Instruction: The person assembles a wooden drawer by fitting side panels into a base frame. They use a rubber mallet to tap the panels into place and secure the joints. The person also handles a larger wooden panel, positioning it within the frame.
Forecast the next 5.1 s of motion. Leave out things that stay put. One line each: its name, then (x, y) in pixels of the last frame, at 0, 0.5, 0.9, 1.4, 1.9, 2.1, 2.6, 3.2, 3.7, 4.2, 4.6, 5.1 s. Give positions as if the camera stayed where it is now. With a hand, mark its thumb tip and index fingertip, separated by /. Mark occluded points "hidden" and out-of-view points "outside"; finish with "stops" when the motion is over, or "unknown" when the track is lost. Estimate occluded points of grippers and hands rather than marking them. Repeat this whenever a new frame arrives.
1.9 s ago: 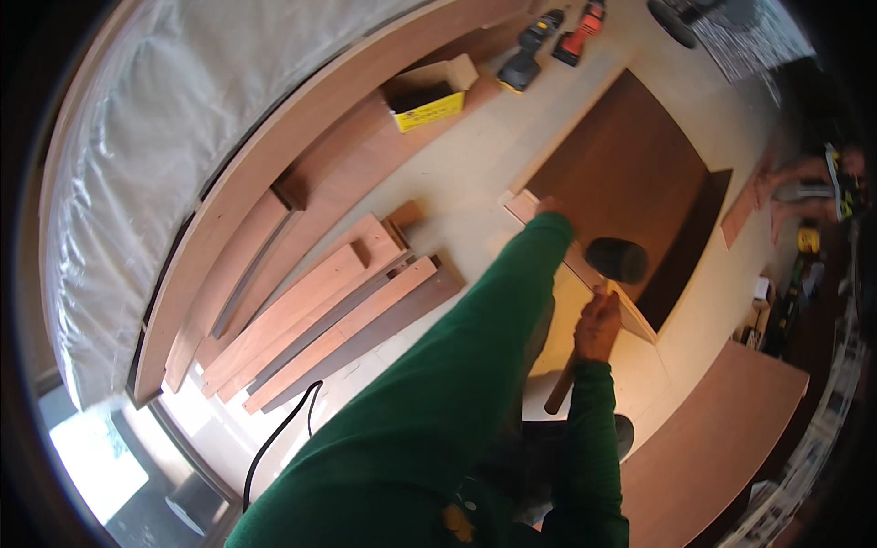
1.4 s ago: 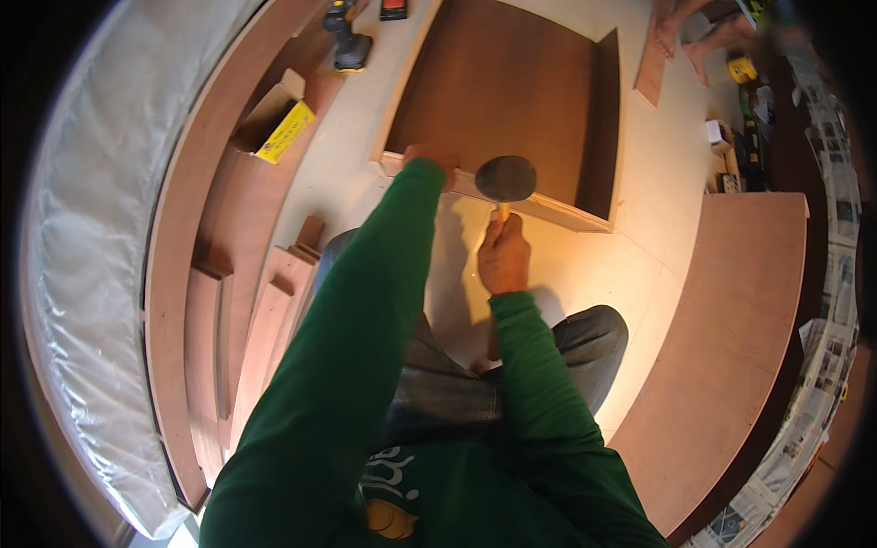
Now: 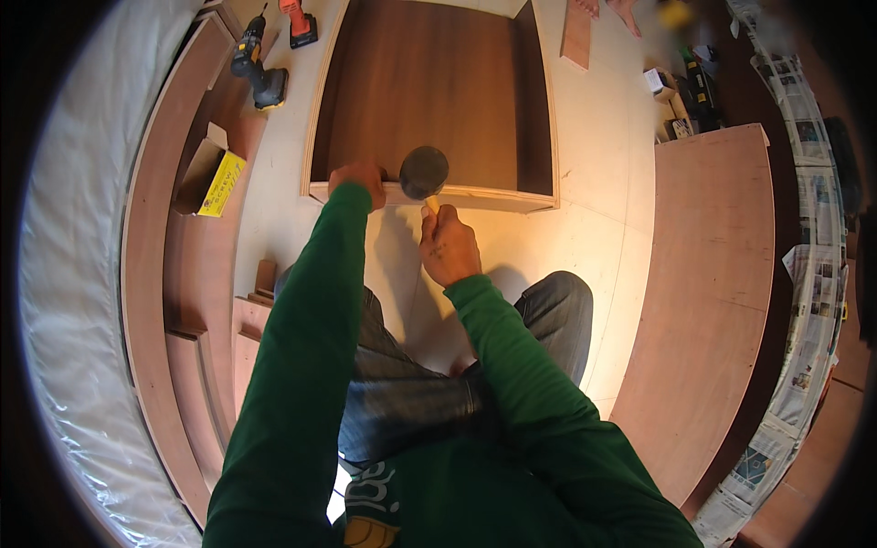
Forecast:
black rubber mallet with wooden handle: (428, 185) (434, 187) (437, 180) (445, 181) (451, 177) (453, 177) (450, 185) (433, 189) (493, 179) (615, 264) (580, 318) hidden
left hand: (370, 190)/(381, 180) (374, 189)/(381, 182) (371, 190)/(373, 183) (382, 190)/(385, 185) (385, 190)/(385, 186) (385, 190)/(385, 186) (384, 189)/(384, 186) (369, 193)/(376, 183) (377, 191)/(381, 180) (276, 137)/(253, 143) (324, 167)/(306, 192) (307, 166)/(297, 181)
right hand: (426, 212)/(439, 222) (431, 212)/(443, 224) (436, 209)/(445, 212) (444, 204)/(456, 220) (451, 201)/(462, 217) (452, 199)/(465, 216) (448, 209)/(458, 220) (435, 219)/(445, 228) (495, 201)/(504, 189) (601, 283)/(610, 282) (564, 331)/(571, 334) (538, 178)/(538, 182)

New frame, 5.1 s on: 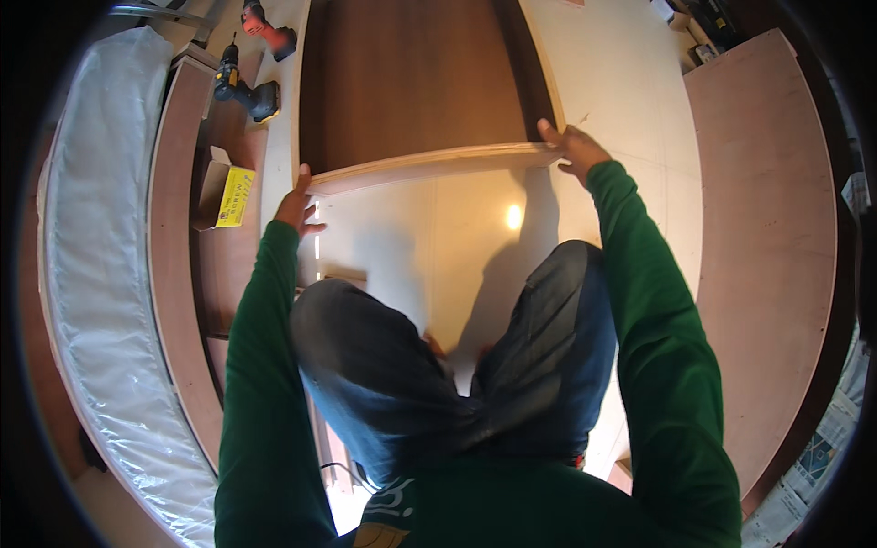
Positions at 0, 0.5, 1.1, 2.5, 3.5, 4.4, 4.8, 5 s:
black rubber mallet with wooden handle: hidden hidden hidden hidden hidden (736, 176) (464, 143) (447, 157)
wooden drawer frame: (418, 79) (419, 60) (419, 1) (420, 83) stops
left hand: (304, 165)/(307, 182) (274, 129)/(276, 154) (219, 5)/(227, 37) (287, 183)/(300, 183) (301, 181)/(307, 182) (385, 157)/(364, 184) stops
right hand: (541, 124)/(552, 132) (569, 82)/(587, 99) outside (559, 149)/(556, 152) (602, 179)/(589, 189) (717, 210)/(701, 216) (472, 189)/(470, 214) (454, 204)/(462, 228)

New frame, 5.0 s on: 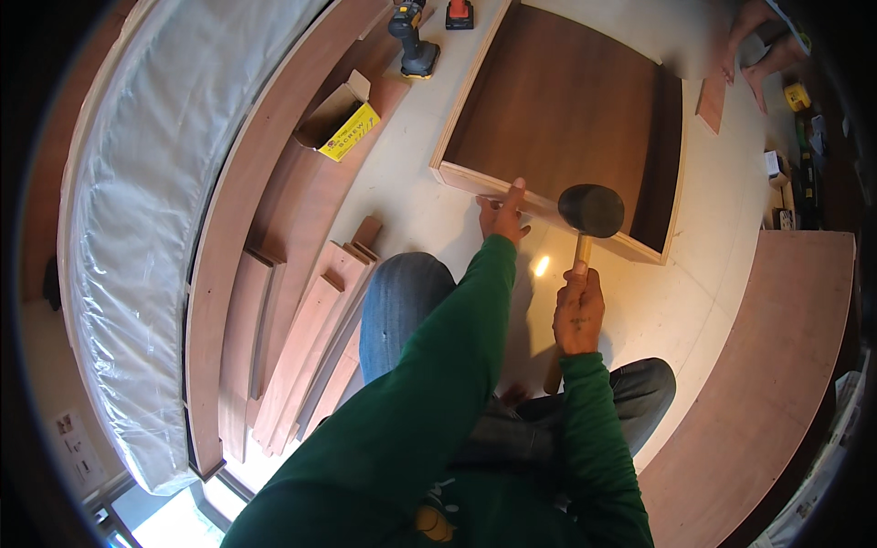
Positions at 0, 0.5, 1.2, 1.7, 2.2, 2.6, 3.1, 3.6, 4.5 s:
black rubber mallet with wooden handle: (589, 223) (577, 223) (551, 212) (785, 325) hidden hidden hidden hidden hidden
left hand: (518, 183)/(483, 196) (520, 184)/(501, 189) (508, 180)/(498, 186) (568, 229)/(547, 186) (617, 272)/(619, 255) (570, 228)/(579, 226) (559, 295)/(557, 288) (435, 146)/(379, 135) (444, 147)/(429, 155)
right hand: (579, 265)/(567, 285) (570, 263)/(565, 283) (551, 257)/(552, 277) (748, 352)/(731, 369) (593, 418)/(589, 422) (572, 429)/(568, 432) (589, 418)/(585, 422) (656, 264)/(666, 254) (659, 262)/(650, 259)

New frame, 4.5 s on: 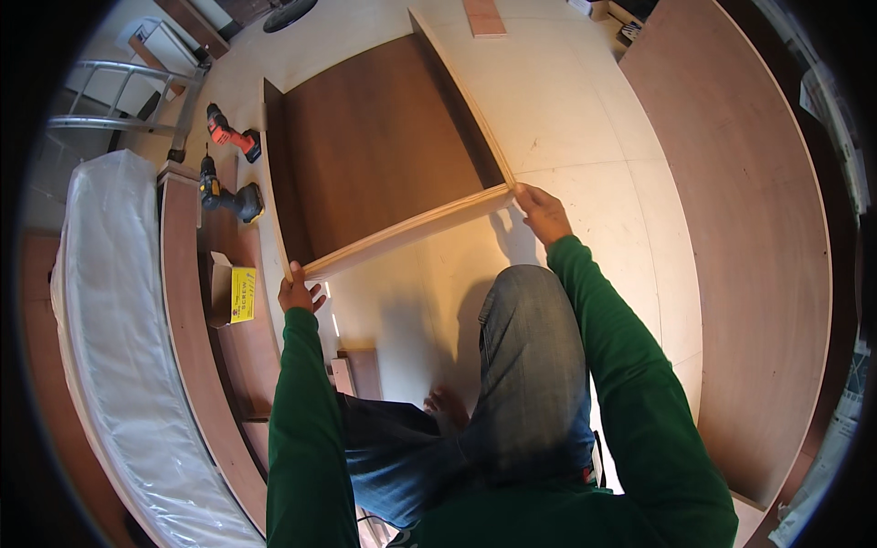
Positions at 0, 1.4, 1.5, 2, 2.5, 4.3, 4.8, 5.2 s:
wooden drawer frame: (384, 151) (401, 164) (406, 164) (394, 165) stops
wooden drawer panel with dark brown face: (256, 445) (256, 445) (256, 445) (256, 445) (256, 445) (78, 378) (146, 384) (86, 314)
left hand: (295, 260)/(299, 270) (312, 263)/(310, 275) (293, 256)/(296, 279) (333, 437)/(292, 431) (302, 441)/(258, 448) (82, 431)/(66, 308) (154, 391)/(153, 382) (151, 361)/(151, 341)
right hand: (517, 188)/(518, 190) (548, 198)/(546, 203) (557, 195)/(553, 195) (565, 200)/(561, 177) (573, 198)/(579, 179) (201, 327)/(202, 278) (212, 335)/(210, 265) (295, 212)/(324, 111)

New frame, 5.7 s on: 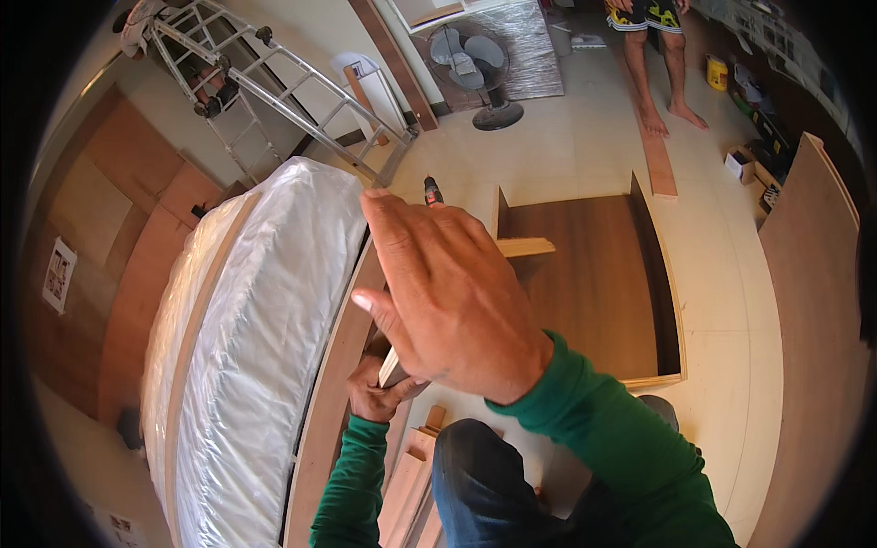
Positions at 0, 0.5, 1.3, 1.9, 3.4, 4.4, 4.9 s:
black rubber mallet with wooden handle: (687, 456) (687, 456) (687, 456) (687, 456) outside (693, 342) (649, 340)
wooden drawer panel with dark brown face: (395, 363) (393, 373) (257, 305) (237, 285) (471, 260) (594, 154) (564, 164)
left hand: (422, 377)/(401, 365) (366, 427)/(342, 425) (251, 310)/(261, 299) (222, 285)/(224, 283) (429, 311)/(421, 292) (569, 200)/(583, 178) (548, 199)/(560, 185)
right hand: (362, 306)/(381, 197) (449, 344)/(443, 325) (345, 333)/(368, 287) (449, 465)/(441, 437) outside (647, 322)/(636, 341) (590, 299)/(581, 321)

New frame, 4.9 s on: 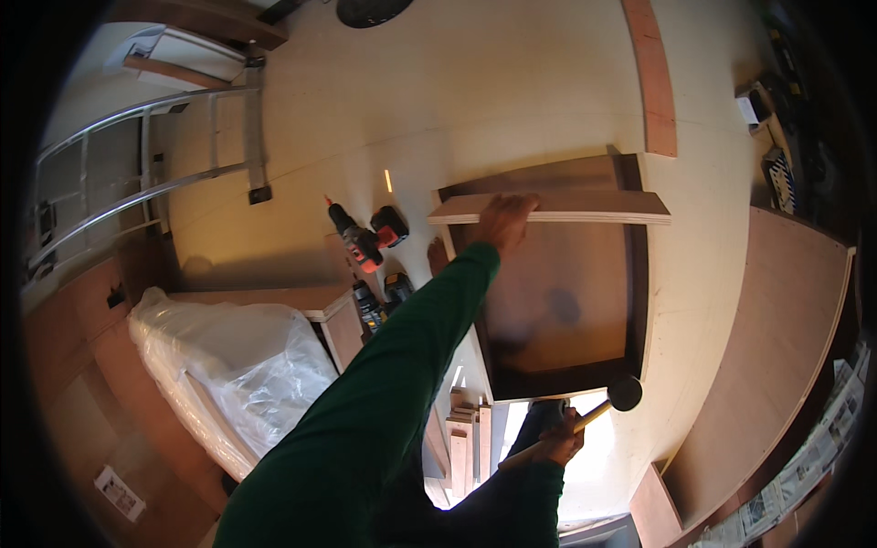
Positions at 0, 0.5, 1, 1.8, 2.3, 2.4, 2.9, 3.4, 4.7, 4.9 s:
black rubber mallet with wooden handle: (617, 400) (621, 374) (642, 280) (626, 225) (627, 226) (629, 217) (675, 209) (669, 208) stops
wooden drawer panel with dark brown face: (551, 208) (547, 181) (544, 175) (544, 178) (552, 175) (543, 171) (552, 180) stops
left hand: (520, 221)/(535, 202) (514, 194)/(524, 178) (509, 189)/(516, 170) (498, 207)/(514, 176) (493, 208)/(513, 171) (487, 210)/(504, 173) (517, 198)/(523, 184) stops
right hand: (576, 409)/(568, 412) (589, 384)/(581, 386) (611, 306)/(595, 304) (612, 247)/(598, 251) (587, 232)/(594, 235) (605, 227)/(592, 232) (658, 227)/(641, 224) (658, 228)/(640, 226) (650, 235)/(638, 234) (646, 238)/(634, 236)

